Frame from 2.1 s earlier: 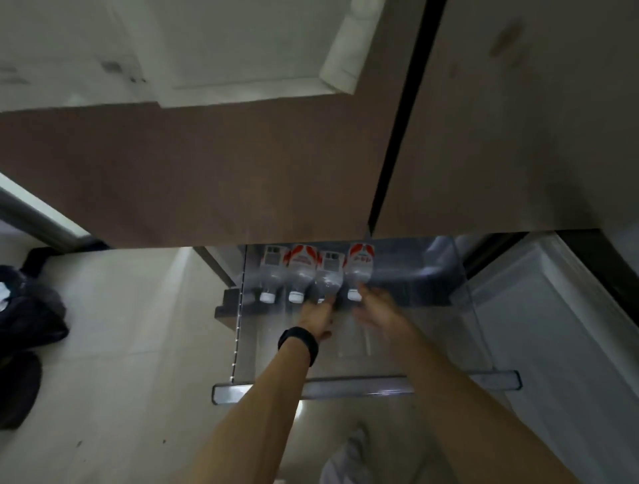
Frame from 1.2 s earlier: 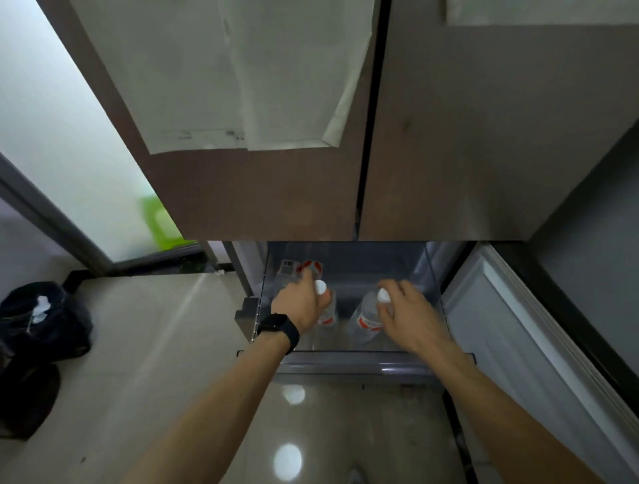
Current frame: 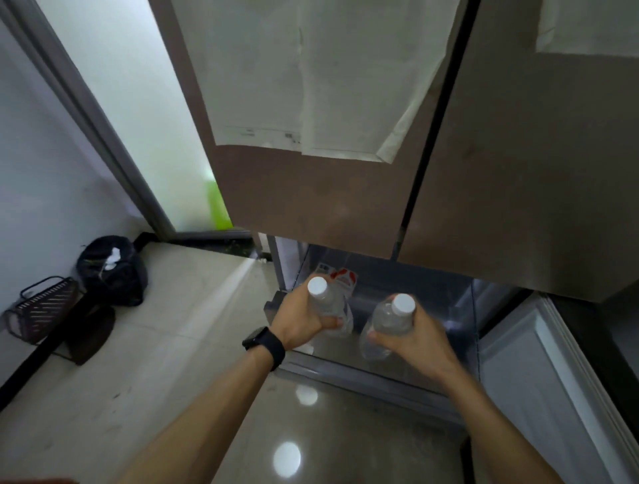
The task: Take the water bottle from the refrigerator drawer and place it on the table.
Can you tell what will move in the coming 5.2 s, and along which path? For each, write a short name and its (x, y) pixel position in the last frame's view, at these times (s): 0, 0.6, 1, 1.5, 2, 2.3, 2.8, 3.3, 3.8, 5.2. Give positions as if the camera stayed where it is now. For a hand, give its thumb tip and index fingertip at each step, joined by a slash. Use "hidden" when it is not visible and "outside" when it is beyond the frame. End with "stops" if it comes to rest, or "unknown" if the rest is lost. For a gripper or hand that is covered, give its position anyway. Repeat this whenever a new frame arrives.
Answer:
clear water bottle with red label: (386, 325) outside outside outside outside outside outside outside outside hidden
clear water bottle with red label: (329, 304) outside outside hidden outside outside outside outside outside hidden
left hand: (344, 322)/(331, 285) outside outside unknown
right hand: (371, 338)/(385, 308) outside outside outside outside outside outside outside outside outside

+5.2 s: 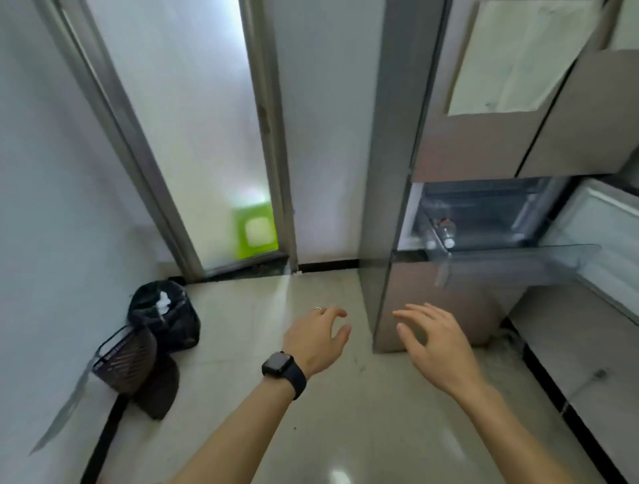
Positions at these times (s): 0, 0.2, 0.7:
left hand: (350, 322)/(346, 312) (413, 277)/(408, 269) (469, 231)/(467, 227)
right hand: (401, 326)/(395, 313) (464, 286)/(459, 275) (502, 238)/(499, 230)

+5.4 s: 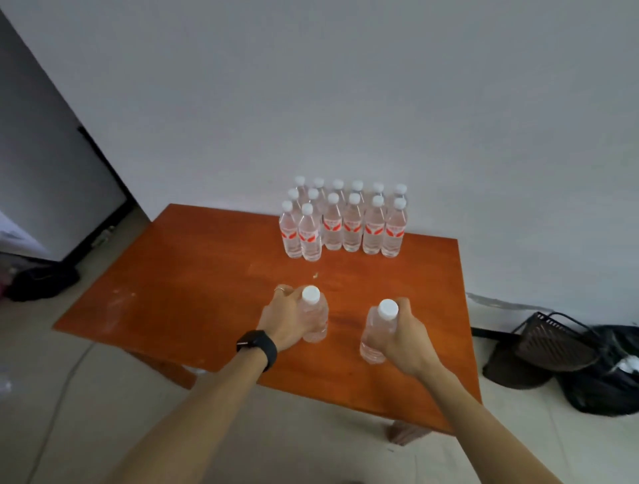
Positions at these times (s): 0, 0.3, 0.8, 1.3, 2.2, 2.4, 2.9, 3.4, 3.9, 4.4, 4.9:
clear water bottle with red label: (313, 314) (322, 274) (333, 243) (331, 237) (330, 240) (330, 240) (330, 240) (330, 240) (330, 240) hidden hidden
clear water bottle with red label: (378, 331) (367, 286) (352, 235) (350, 234) (351, 236) (350, 240) (351, 241) (353, 243) (353, 243) hidden hidden
left hand: (330, 317)/(315, 294) (332, 272)/(326, 255) (333, 240)/(332, 219) (331, 232)/(323, 211) (305, 225)/(315, 200) (300, 213)/(318, 204) (300, 215)/(316, 206) (302, 227)/(317, 209) (383, 297)/(386, 289) outside unknown
right hand: (363, 337)/(386, 307) (354, 285)/(376, 262) (340, 234)/(358, 219) (343, 238)/(356, 213) (336, 239)/(363, 226) (336, 240)/(356, 244) (328, 242)/(354, 245) (343, 260)/(366, 255) (430, 328)/(432, 320) unknown

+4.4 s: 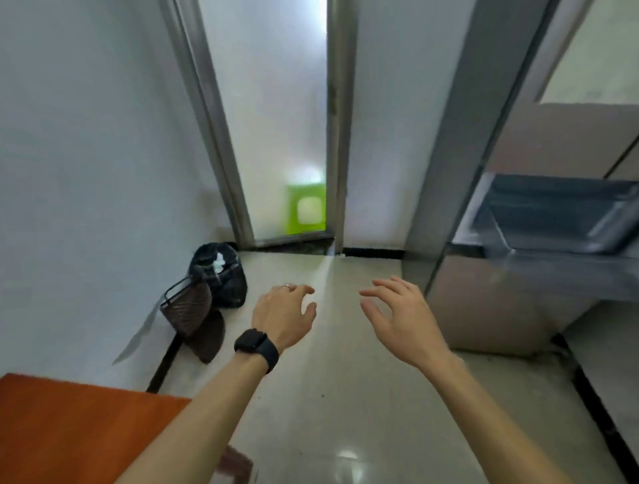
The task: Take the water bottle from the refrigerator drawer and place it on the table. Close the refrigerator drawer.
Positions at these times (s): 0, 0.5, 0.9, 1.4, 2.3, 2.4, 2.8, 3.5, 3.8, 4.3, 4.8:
clear plastic refrigerator drawer: (564, 250) (564, 250) (564, 250) (572, 240) (554, 215) (550, 212) (563, 204) (562, 200) (562, 200) (562, 200) hidden
refrigerator compartment door with white lining: hidden outside outside outside outside outside outside outside outside (590, 257) (580, 224)
left hand: (316, 300)/(314, 287) (492, 248)/(500, 236) (566, 216)/(576, 197) (565, 187)/(577, 156) (558, 182)/(573, 158) (559, 181)/(573, 158) (561, 184)/(577, 157) outside outside (573, 154)/(593, 126) (558, 160)/(586, 131)
right hand: (365, 299)/(361, 290) (549, 269)/(550, 260) (604, 257)/(610, 257) (581, 258)/(575, 262) (544, 207)/(562, 214) (538, 203)/(559, 208) (549, 216)/(559, 205) outside outside (634, 203)/outside (585, 201)/(610, 189)

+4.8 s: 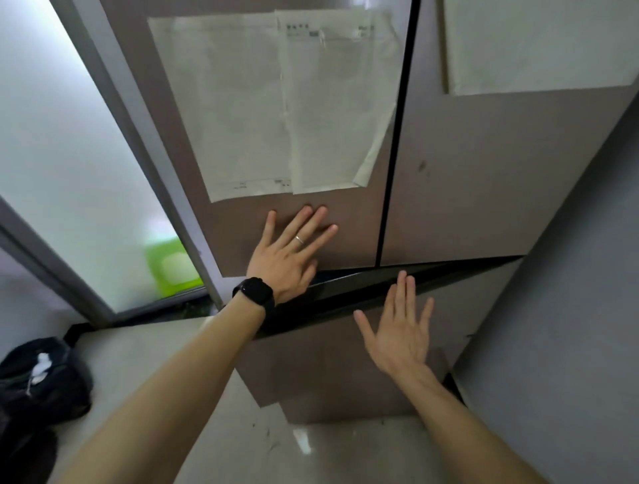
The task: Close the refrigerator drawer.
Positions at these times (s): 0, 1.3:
refrigerator compartment door with white lining: (369, 334) (384, 311)
left hand: (313, 260)/(332, 222) (310, 178)/(291, 119)
right hand: (361, 310)/(397, 283) (410, 177)/(425, 128)

